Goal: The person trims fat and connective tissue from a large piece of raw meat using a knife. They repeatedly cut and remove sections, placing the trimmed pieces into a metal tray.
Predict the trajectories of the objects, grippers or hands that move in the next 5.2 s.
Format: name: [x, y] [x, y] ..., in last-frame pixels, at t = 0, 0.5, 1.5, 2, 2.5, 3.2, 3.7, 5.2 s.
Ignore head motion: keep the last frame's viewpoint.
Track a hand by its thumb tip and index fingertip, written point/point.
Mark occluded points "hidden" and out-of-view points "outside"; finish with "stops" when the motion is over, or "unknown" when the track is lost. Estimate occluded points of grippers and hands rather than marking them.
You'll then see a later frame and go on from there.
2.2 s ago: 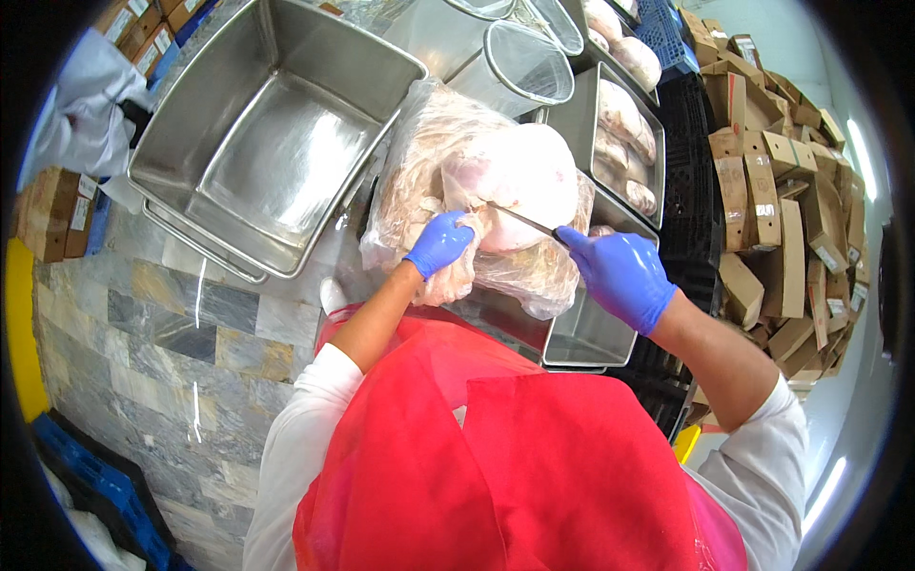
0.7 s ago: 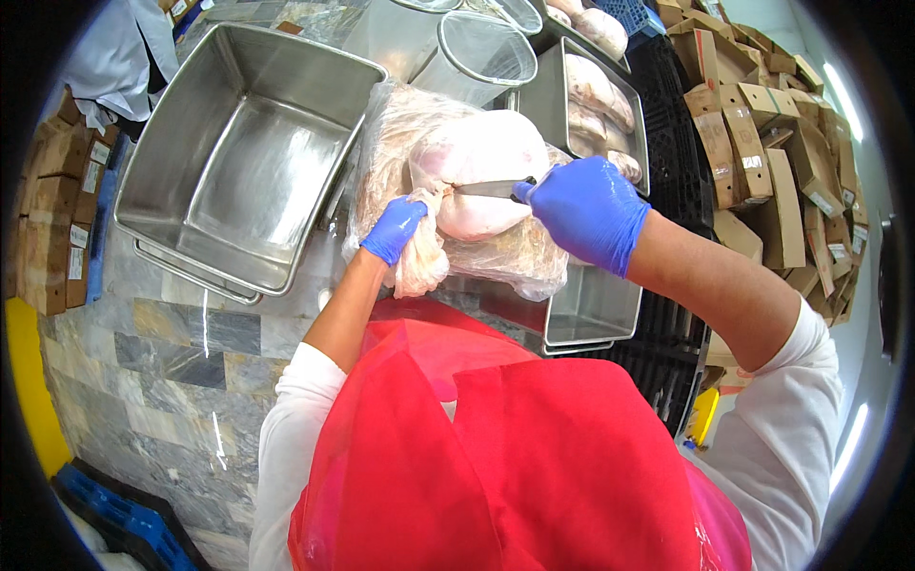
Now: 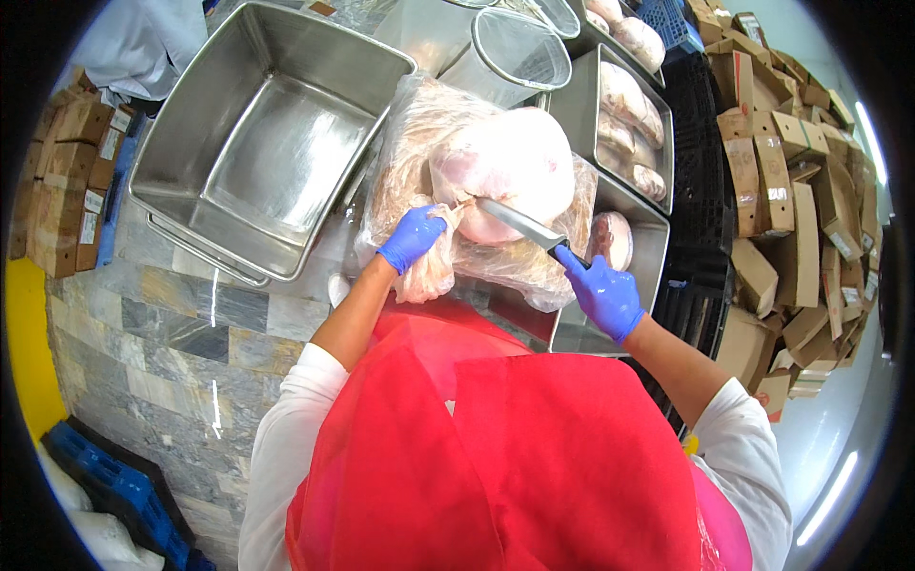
black-handled knife: [536, 233] [543, 223] [526, 188] [519, 217] [576, 273] [599, 278] [579, 289] [564, 242]
crumpled plastic meat wrapper: [427, 260] [438, 261] [438, 274] [422, 272] [404, 256] [394, 269] [409, 283] [427, 234]
left hand: [446, 221]/[453, 219] [460, 229]/[459, 226] [459, 247]/[460, 242] [446, 237]/[446, 232] [414, 199]/[422, 205] [418, 235]/[416, 236] [431, 255]/[430, 249] [461, 205]/[464, 189]
right hand: [584, 278]/[559, 247] [582, 261]/[571, 241] [560, 181]/[551, 174] [566, 238]/[560, 224] [594, 317]/[593, 295] [592, 329]/[600, 307] [561, 327]/[574, 312] [446, 249]/[445, 245]

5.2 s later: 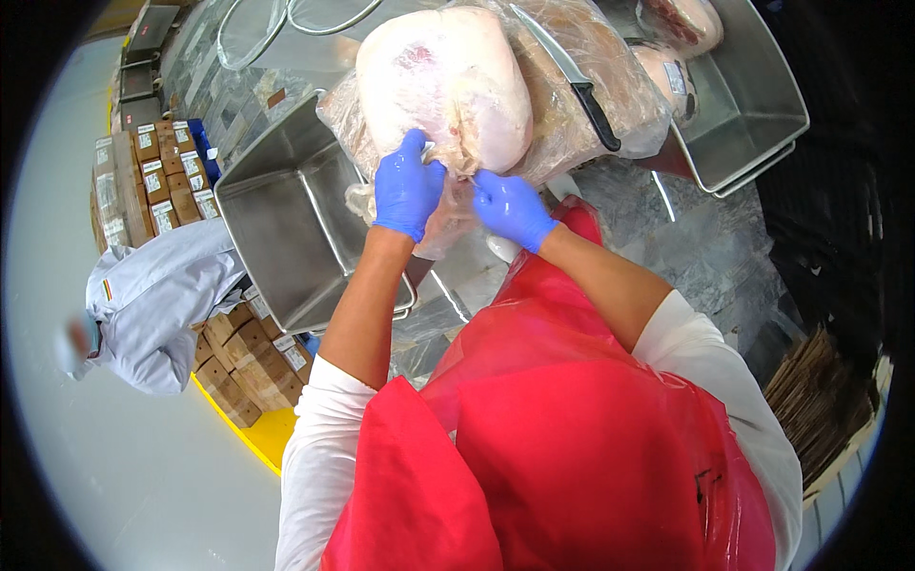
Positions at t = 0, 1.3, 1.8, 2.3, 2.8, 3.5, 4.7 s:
crumpled plastic meat wrapper: [440, 204] [593, 95] outside outside hidden hidden hidden
left hand: [433, 159]/[424, 143] [560, 132]/[547, 97] [463, 200]/[430, 166] [458, 359]/[450, 355] [441, 186]/[458, 189] [451, 158]/[428, 165] [440, 167]/[389, 157]
right hand: [478, 193]/[479, 187] [620, 120]/[621, 53] unknown

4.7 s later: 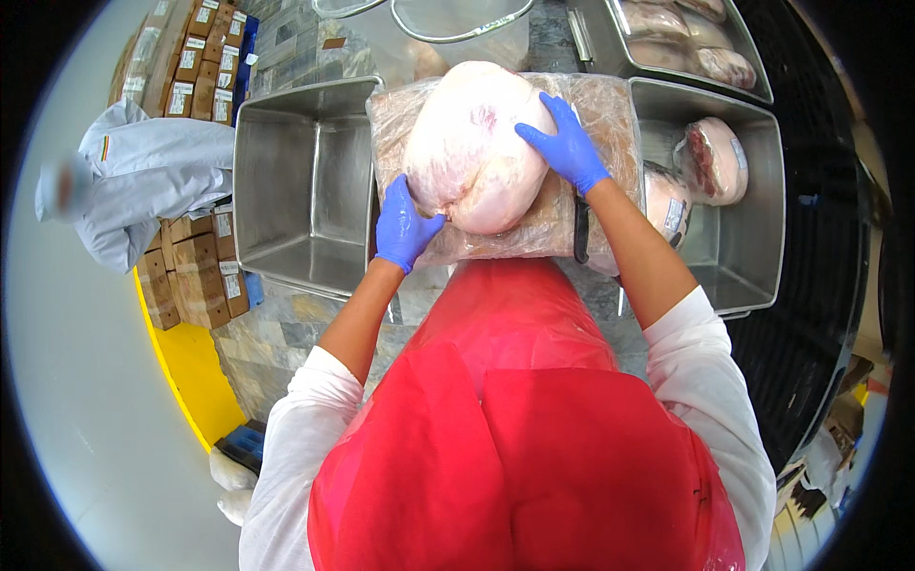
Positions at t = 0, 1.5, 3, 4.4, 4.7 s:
large piece of raw meat: [479, 147] [486, 149] [520, 145] [526, 143] [503, 142]
left hand: [440, 207]/[404, 178] [445, 112]/[435, 102] [488, 104]/[470, 62] [538, 186]/[559, 148] [517, 195]/[539, 189]
right hand: [517, 130]/[545, 95] [563, 175]/[541, 168] [540, 177]/[553, 147] [561, 176]/[559, 172] [552, 217]/[553, 210]

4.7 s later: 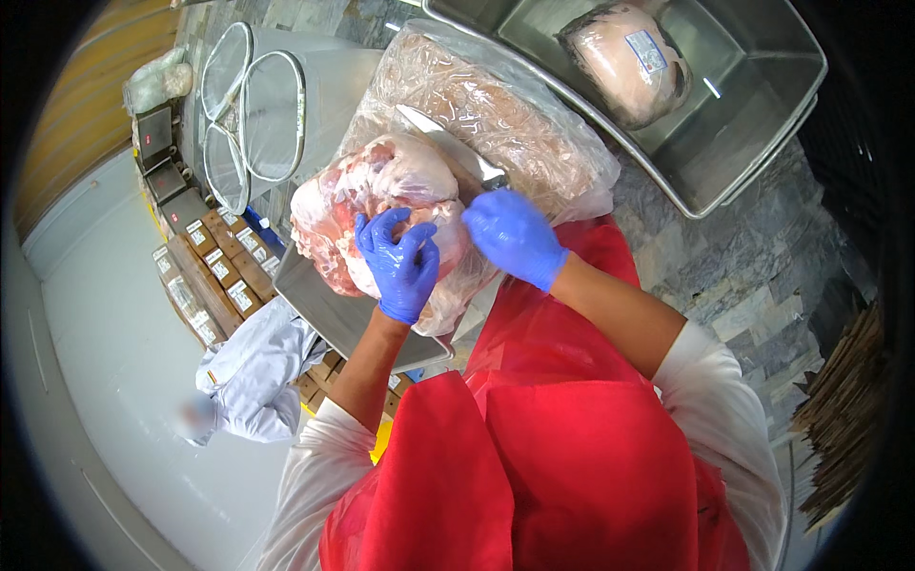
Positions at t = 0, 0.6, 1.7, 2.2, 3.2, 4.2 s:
black-handled knife: [469, 157] [588, 227] [511, 182] [505, 195] [460, 146] [460, 146]
large piece of raw meat: [379, 213] [376, 215] [393, 209] [396, 211] [397, 210] [368, 224]
left hand: [425, 245]/[430, 228] [386, 266]/[376, 242] [343, 232]/[317, 235] [347, 232]/[319, 237] [343, 229]/[313, 232] [438, 236]/[415, 202]
right hand: [474, 230]/[471, 221] [622, 253]/[616, 217] [594, 209]/[577, 174] [578, 231]/[573, 186] [439, 174]/[445, 168] [447, 170]/[450, 167]

